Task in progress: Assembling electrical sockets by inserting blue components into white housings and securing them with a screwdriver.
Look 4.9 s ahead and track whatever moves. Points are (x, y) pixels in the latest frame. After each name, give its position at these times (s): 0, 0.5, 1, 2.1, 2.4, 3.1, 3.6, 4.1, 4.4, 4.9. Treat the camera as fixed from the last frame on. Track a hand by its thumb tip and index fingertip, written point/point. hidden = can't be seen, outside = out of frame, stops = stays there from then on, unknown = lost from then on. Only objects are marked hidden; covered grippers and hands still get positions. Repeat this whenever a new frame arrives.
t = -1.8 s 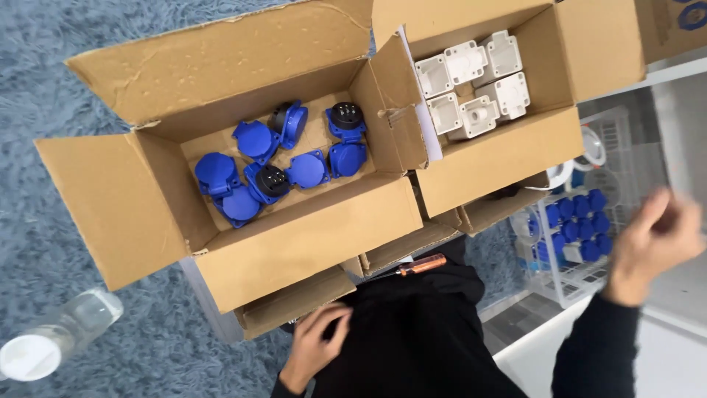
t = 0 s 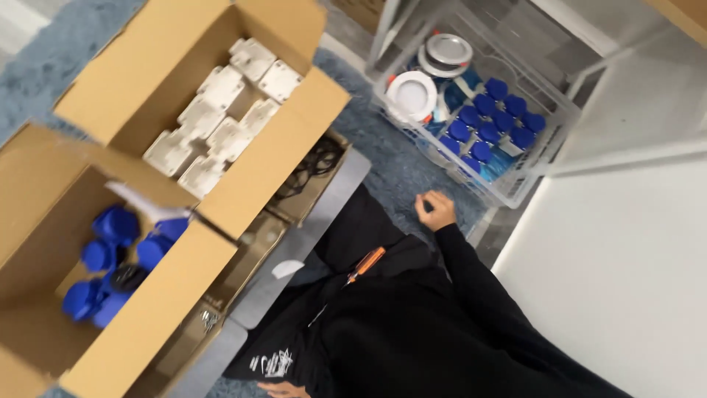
white socket housing with blue cover: (519, 139) (512, 146) (513, 148) (276, 315) (284, 303) (288, 294) stops
small translucent white threaded cap: hidden hidden hidden (251, 388) (255, 376) (262, 361) (260, 367) (255, 376) stops
right hand: (419, 195)/(420, 203) (509, 148)/(522, 128) (501, 153)/(519, 134) (293, 352)/(272, 331) (300, 343)/(276, 326) (292, 349)/(265, 335) stops

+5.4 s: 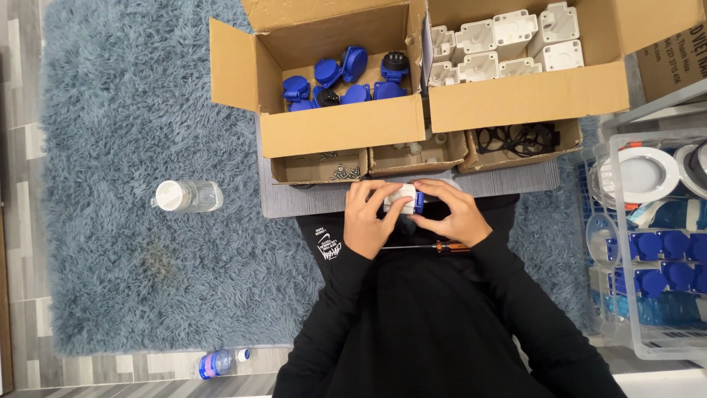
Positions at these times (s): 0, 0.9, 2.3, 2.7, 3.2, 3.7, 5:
orange-handled screwdriver: (435, 247) hidden (477, 235) (519, 211) (512, 206) stops
small translucent white threaded cap: (395, 190) (393, 175) hidden hidden hidden hidden hidden
left hand: (409, 198)/(401, 187) (400, 180)/(394, 182) (424, 207)/(420, 185) (423, 207)/(419, 185) (424, 206)/(419, 184) (425, 207)/(418, 185) (417, 209)/(416, 185)
right hand: (411, 214)/(414, 185) (410, 214)/(413, 186) (500, 247)/(494, 228) (557, 218)/(556, 203) (548, 213)/(546, 199) (542, 215)/(539, 203) (539, 206)/(538, 194)

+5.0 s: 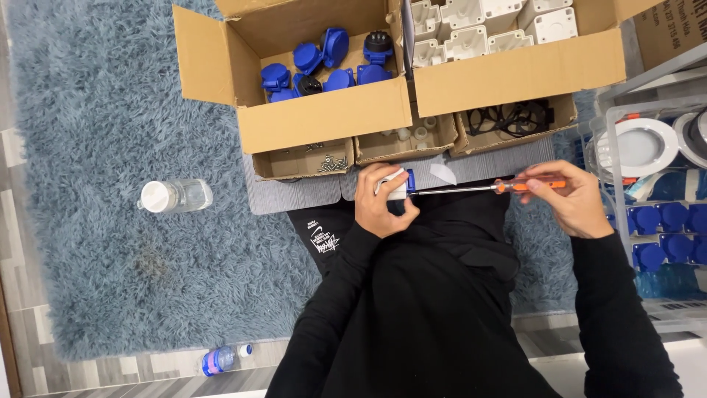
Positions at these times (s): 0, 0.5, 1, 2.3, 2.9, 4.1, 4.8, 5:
orange-handled screwdriver: (499, 187) (498, 188) (498, 188) (502, 183) (505, 184) (514, 181) stops
left hand: (408, 197)/(405, 172) (407, 197)/(405, 173) (408, 196)/(405, 174) (409, 195)/(406, 173) (411, 196)/(407, 173) (373, 185)/(379, 178) (407, 203)/(390, 168) (404, 202)/(392, 163)
right hand: (533, 187)/(532, 174) (530, 182)/(527, 174) (528, 179)/(523, 175) (533, 192)/(531, 167) (537, 193)/(540, 184) (551, 190)/(549, 175) (552, 189)/(551, 171) (563, 178)/(558, 168)

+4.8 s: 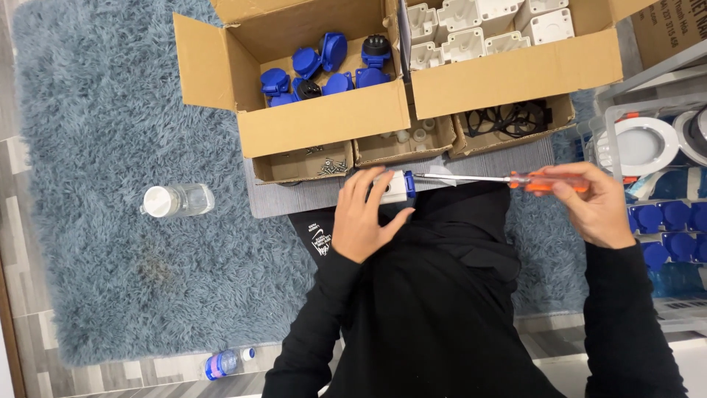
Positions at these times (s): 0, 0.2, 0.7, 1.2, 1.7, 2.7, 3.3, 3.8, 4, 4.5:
orange-handled screwdriver: (511, 179) (515, 177) (515, 187) (510, 190) (508, 193) stops
left hand: (408, 206)/(391, 171) (405, 204)/(392, 166) (399, 210)/(405, 185) (404, 203)/(405, 183) (404, 202)/(407, 177) (404, 206)/(415, 177) stops
right hand: (554, 190)/(552, 172) (564, 178)/(559, 169) (564, 184)/(557, 178) (557, 187)/(551, 181) (550, 187)/(541, 186) (539, 191)/(529, 189) (538, 185)/(526, 186) (537, 193)/(526, 183) (535, 193)/(531, 183) (536, 186)/(528, 184)

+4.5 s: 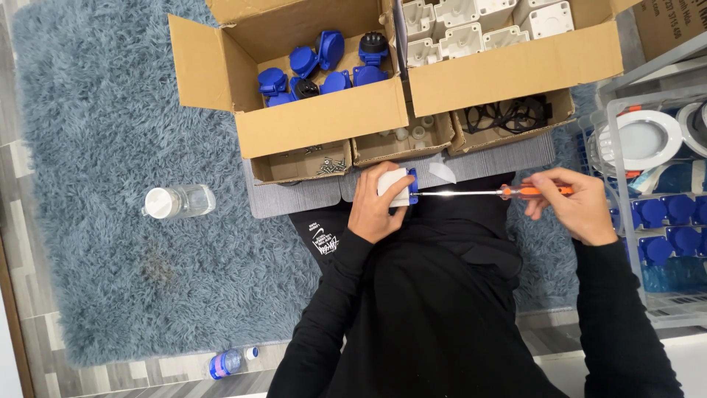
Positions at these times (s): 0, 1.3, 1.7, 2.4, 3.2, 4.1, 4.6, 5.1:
orange-handled screwdriver: (505, 192) (508, 194) (508, 192) (508, 194) (508, 191) (514, 191) (525, 185) (518, 182)
left hand: (403, 202)/(411, 175) (403, 202)/(411, 175) (405, 202)/(411, 174) (416, 203)/(411, 175) (413, 200)/(410, 175) (414, 195)/(416, 179) (322, 176)/(322, 172) (390, 204)/(376, 186)
right hand: (536, 183)/(528, 182) (539, 196)/(537, 183) (538, 204)/(537, 181) (542, 188)/(532, 183) (537, 201)/(537, 181) (550, 196)/(549, 187) (568, 187)/(565, 179) (560, 199)/(559, 178)

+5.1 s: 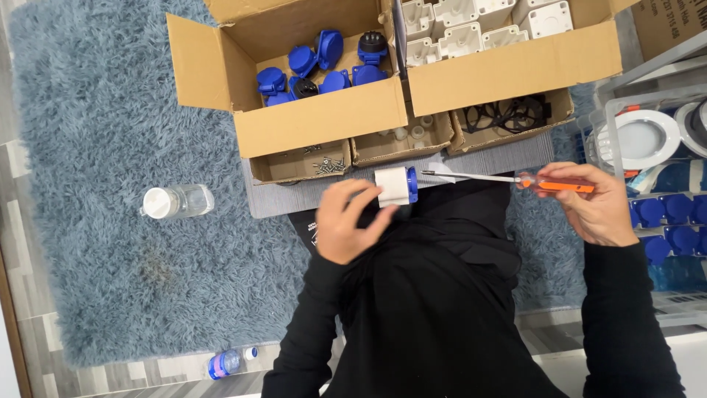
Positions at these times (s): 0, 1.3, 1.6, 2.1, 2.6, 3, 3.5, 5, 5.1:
orange-handled screwdriver: (518, 180) (509, 191) (507, 191) (507, 191) (508, 190) (508, 191) (505, 193) stops
left hand: (390, 203)/(375, 185) (409, 203)/(404, 193) (412, 202)/(405, 193) (413, 200)/(409, 190) (414, 199)/(410, 190) (414, 200)/(412, 190) (415, 200)/(414, 190) (408, 204)/(413, 190) (407, 205)/(413, 190)
right hand: (560, 197)/(559, 176) (559, 188)/(558, 181) (555, 188)/(555, 181) (555, 184)/(551, 177) (555, 182)/(548, 177) (555, 182)/(547, 178) (548, 184)/(536, 183) (533, 185)/(528, 178) (534, 191)/(533, 177)

